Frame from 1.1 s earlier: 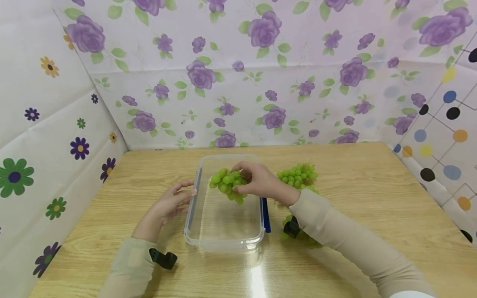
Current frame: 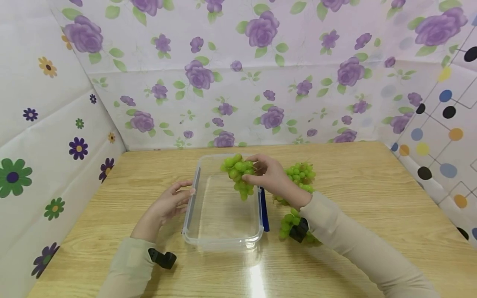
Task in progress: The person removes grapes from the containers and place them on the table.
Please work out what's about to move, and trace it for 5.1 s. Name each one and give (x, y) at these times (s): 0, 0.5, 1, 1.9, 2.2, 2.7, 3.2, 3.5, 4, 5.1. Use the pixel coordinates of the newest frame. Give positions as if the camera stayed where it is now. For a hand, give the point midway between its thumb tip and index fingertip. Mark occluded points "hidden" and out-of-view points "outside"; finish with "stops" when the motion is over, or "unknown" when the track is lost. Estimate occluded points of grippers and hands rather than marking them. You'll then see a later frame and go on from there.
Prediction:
bunch of green grapes: (240, 174) (242, 174) (249, 172) (269, 168) (279, 169) (290, 173) (304, 174) (312, 176) (321, 178) (337, 186)
right hand: (240, 170) (244, 170) (252, 167) (273, 165) (282, 165) (294, 167) (307, 169) (314, 171) (324, 172) (337, 178)

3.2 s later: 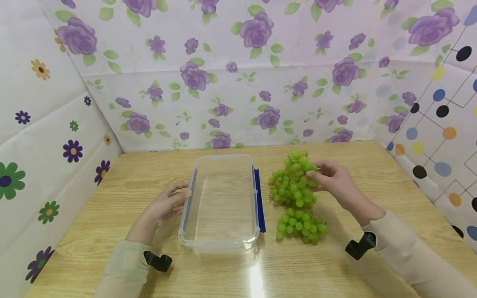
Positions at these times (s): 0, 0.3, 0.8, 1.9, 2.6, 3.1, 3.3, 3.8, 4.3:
bunch of green grapes: (300, 175) (308, 176) (317, 178) (333, 185) (334, 191) stops
right hand: (303, 169) (310, 171) (320, 172) (333, 178) (332, 180) stops

